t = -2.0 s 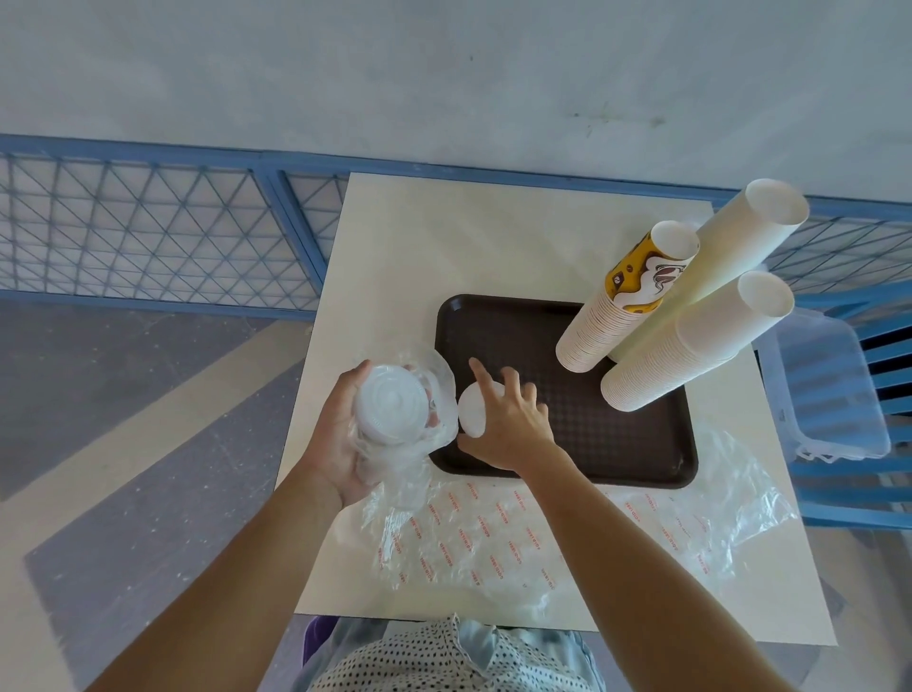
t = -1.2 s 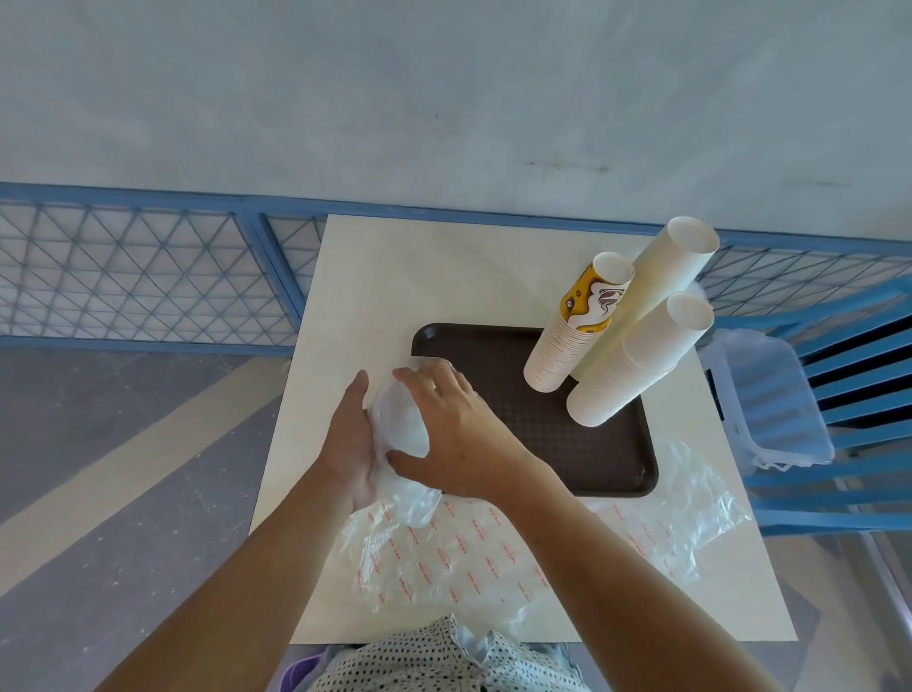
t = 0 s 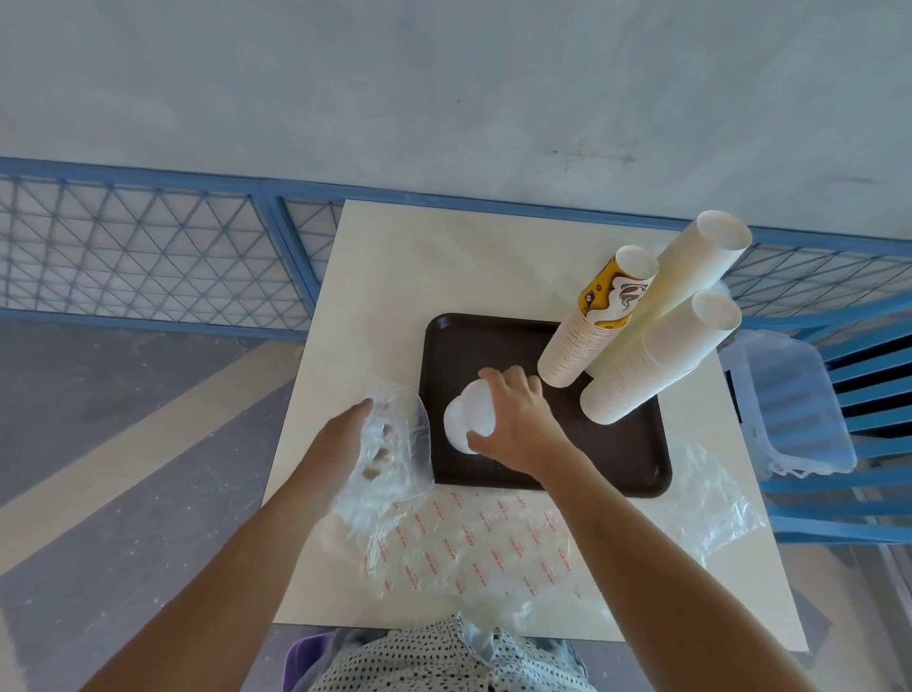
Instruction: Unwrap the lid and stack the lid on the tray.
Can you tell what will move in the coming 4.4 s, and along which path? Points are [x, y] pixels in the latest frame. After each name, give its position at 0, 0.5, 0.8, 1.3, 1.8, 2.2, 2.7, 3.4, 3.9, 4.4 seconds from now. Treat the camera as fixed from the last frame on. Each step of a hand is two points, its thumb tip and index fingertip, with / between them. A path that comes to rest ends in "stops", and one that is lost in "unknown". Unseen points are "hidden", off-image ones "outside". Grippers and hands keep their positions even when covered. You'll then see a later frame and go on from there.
stack of white plastic lids: [477, 408] [463, 419] [462, 415] [461, 412] [456, 412] [465, 418] stops
clear plastic lid bag: [385, 457] [383, 467] [392, 462] [396, 463] [401, 463] [402, 448] [502, 432] [644, 527] [670, 544] [673, 556]
left hand: [365, 400]/[386, 412] [367, 413]/[391, 423] [377, 413]/[401, 423] [383, 410]/[405, 423] [393, 409]/[409, 422] [384, 389]/[413, 403] [493, 405]/[484, 364] [592, 460]/[585, 469] [591, 497]/[589, 504] [620, 510]/[605, 514]
right hand: [466, 438]/[483, 371] [450, 450]/[467, 386] [443, 437]/[448, 394] [440, 425]/[446, 398] [441, 436]/[453, 368] [471, 416]/[479, 399] [552, 391]/[535, 414] [738, 461]/[716, 476] [759, 482]/[747, 508] [767, 467]/[750, 466]

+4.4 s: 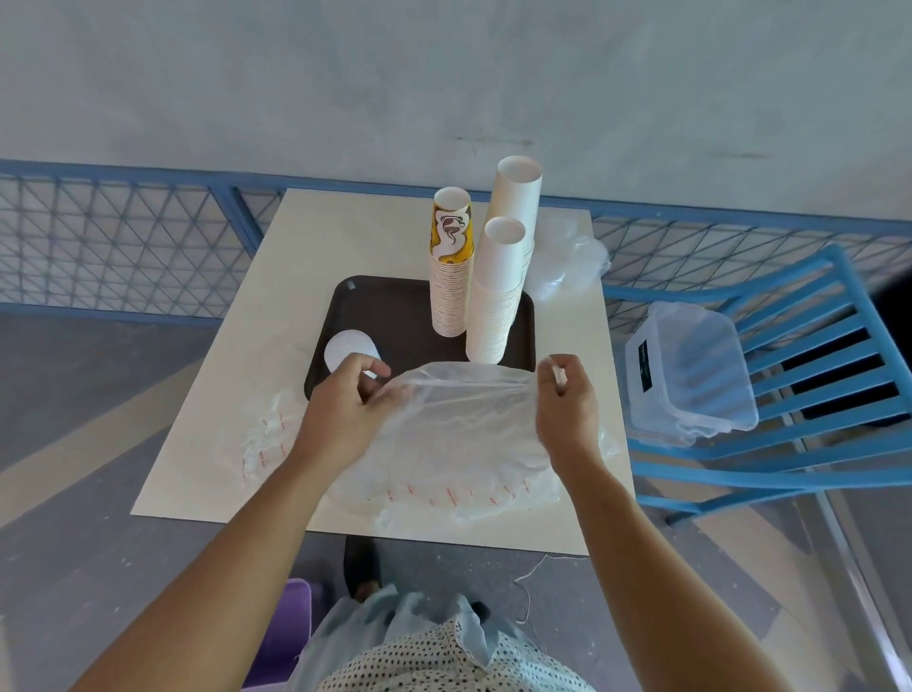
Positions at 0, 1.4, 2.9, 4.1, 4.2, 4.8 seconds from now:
clear plastic lid bag: [456, 428] [425, 462] [409, 470] [413, 460] stops
left hand: [403, 383]/[387, 384] [329, 419]/[324, 418] [413, 491]/[399, 440] [393, 476]/[379, 454] [393, 468]/[382, 446] [481, 390]/[478, 359]
right hand: [549, 361]/[540, 363] [508, 420]/[506, 435] [417, 472]/[419, 441] [479, 479]/[477, 463] [489, 472]/[485, 455] [569, 396]/[571, 372]

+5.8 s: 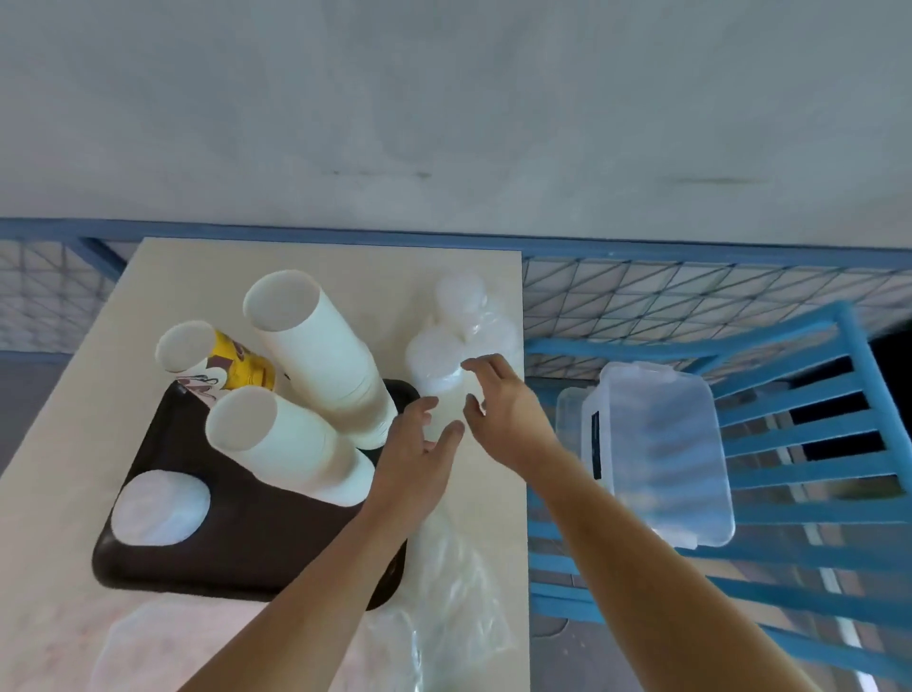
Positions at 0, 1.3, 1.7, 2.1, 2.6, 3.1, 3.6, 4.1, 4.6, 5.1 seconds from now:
long clear plastic lid sleeve: [436, 360] [475, 463] [479, 471] [461, 501] [335, 590] [219, 632] [217, 637] [205, 654] [235, 621] [240, 629]
stack of translucent plastic lids: [436, 361] [476, 469] [479, 480] [461, 516] [335, 617] [191, 679] outside outside outside outside
left hand: [454, 418]/[434, 390] [470, 451]/[445, 428] [491, 466]/[458, 440] [487, 496]/[448, 455] [332, 647]/[311, 564] outside/[146, 652] outside/[126, 691] outside/[138, 674] outside/[140, 667] outside/[143, 674]
right hand: [475, 398]/[467, 366] [518, 461]/[508, 436] [495, 478]/[502, 456] [505, 515]/[499, 496] [344, 595]/[329, 589] [251, 643]/[258, 636] [351, 591]/[350, 575] outside [252, 633]/[262, 652] [246, 662]/[246, 659]

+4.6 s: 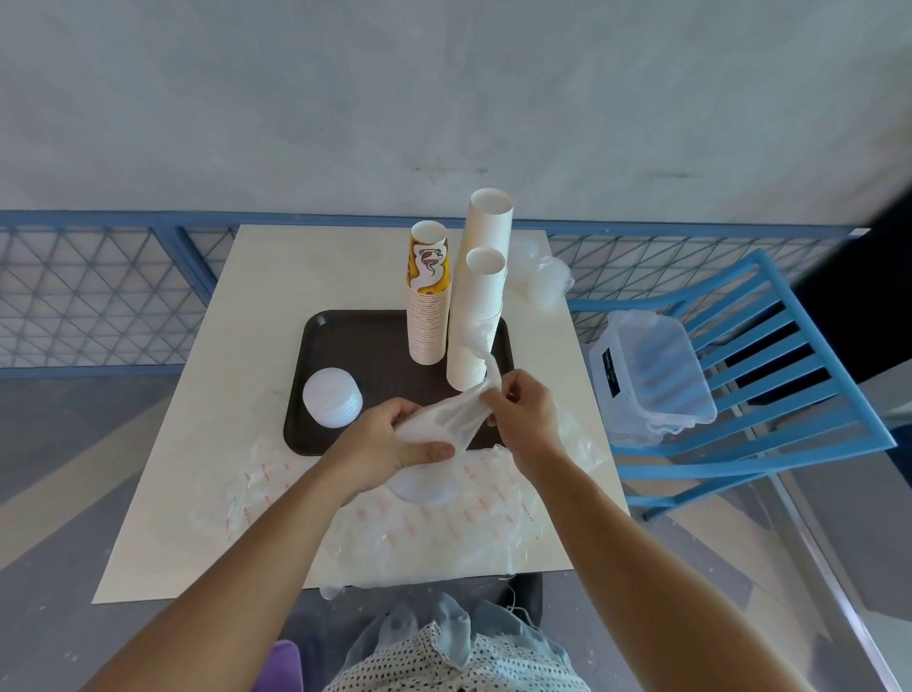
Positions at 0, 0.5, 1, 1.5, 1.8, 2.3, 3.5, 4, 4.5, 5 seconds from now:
long clear plastic lid sleeve: [447, 425] [451, 431] [472, 415] [474, 358] [494, 355] [506, 355] [439, 387] [465, 354] [454, 387] [453, 365]
stack of translucent plastic lids: [425, 471] [421, 478] [423, 482] [429, 443] [455, 430] [464, 429] [462, 418] [452, 397] [440, 395] [452, 394]
left hand: [456, 445]/[432, 416] [453, 456]/[431, 422] [453, 459]/[434, 432] [449, 412]/[424, 397] [463, 395]/[436, 361] [447, 403]/[447, 393] [443, 397]/[456, 398] [431, 364]/[455, 364] [419, 342]/[434, 350] [408, 372]/[410, 356]
right hand: [490, 398]/[499, 406] [489, 415]/[481, 423] [547, 371]/[557, 374] [492, 411]/[473, 429] [462, 415]/[452, 409] [475, 406]/[461, 401] [494, 372]/[459, 379] [500, 413]/[493, 424] [468, 376]/[441, 380] [490, 367]/[454, 368]

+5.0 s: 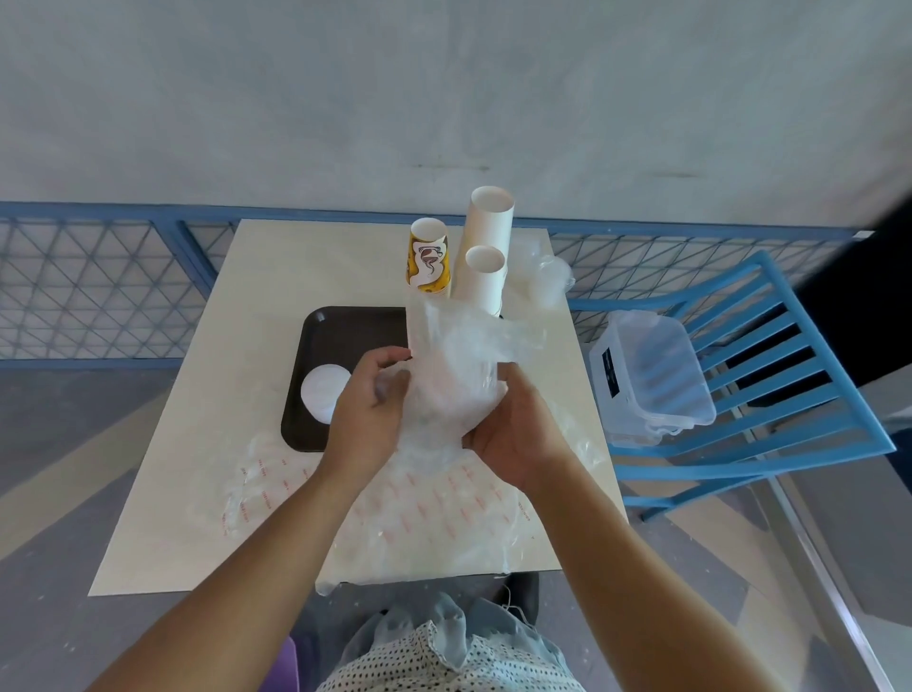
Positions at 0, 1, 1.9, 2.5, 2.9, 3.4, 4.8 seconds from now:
long clear plastic lid sleeve: [450, 364] [447, 450] [427, 466] [466, 456] [495, 459] [465, 467] [282, 460]
stack of translucent plastic lids: [449, 392] [451, 414] [446, 408] [461, 399] [473, 403] [430, 410] [259, 395]
short stack of translucent plastic lids: hidden hidden [451, 384] [467, 373] [477, 377] [432, 383] [266, 326]
left hand: [406, 370]/[408, 354] [436, 369]/[454, 371] [429, 354]/[444, 355] [423, 356]/[455, 356] [448, 362]/[471, 362] [402, 370]/[433, 369] [222, 356]/[283, 366]
right hand: [487, 367]/[452, 367] [501, 373]/[464, 373] [432, 411]/[457, 342] [451, 401]/[482, 334] [466, 416]/[488, 337] [415, 418]/[433, 342] [229, 337]/[298, 290]

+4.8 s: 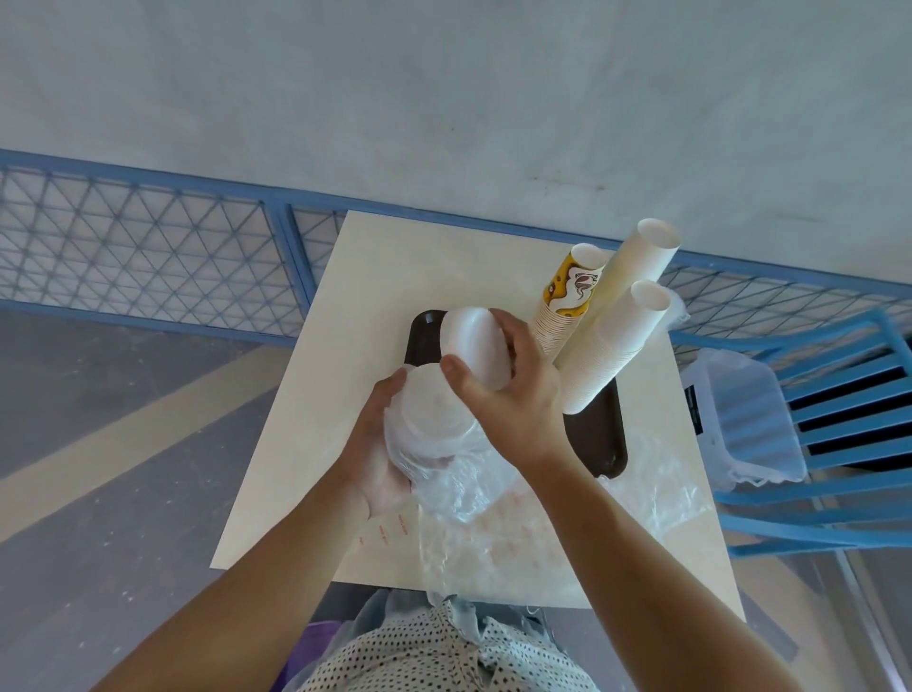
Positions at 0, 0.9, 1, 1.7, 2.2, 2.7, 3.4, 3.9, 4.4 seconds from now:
long clear plastic lid sleeve: [456, 478] [446, 476] [452, 478] [482, 490] [479, 488] [482, 486] [499, 492] [502, 497] [504, 500]
stack of translucent plastic lids: [435, 408] [410, 423] [416, 428] [444, 443] [440, 437] [446, 436] [470, 430] stops
short stack of translucent plastic lids: [475, 347] [507, 410] [505, 415] [494, 423] [497, 420] [520, 409] hidden hidden hidden
left hand: [411, 367]/[453, 381] [378, 393]/[420, 395] [386, 398]/[425, 401] [412, 414]/[451, 416] [412, 409]/[444, 412] [412, 408]/[442, 411] [429, 390]/[473, 395] [434, 409]/[478, 398] [446, 389]/[467, 393]
right hand: [449, 357]/[493, 311] [487, 430]/[518, 378] [487, 433]/[513, 385] [479, 444]/[503, 387] [484, 438]/[504, 389] [519, 387]/[520, 356] [479, 463]/[452, 382] [467, 457]/[451, 377] [467, 459]/[456, 379]

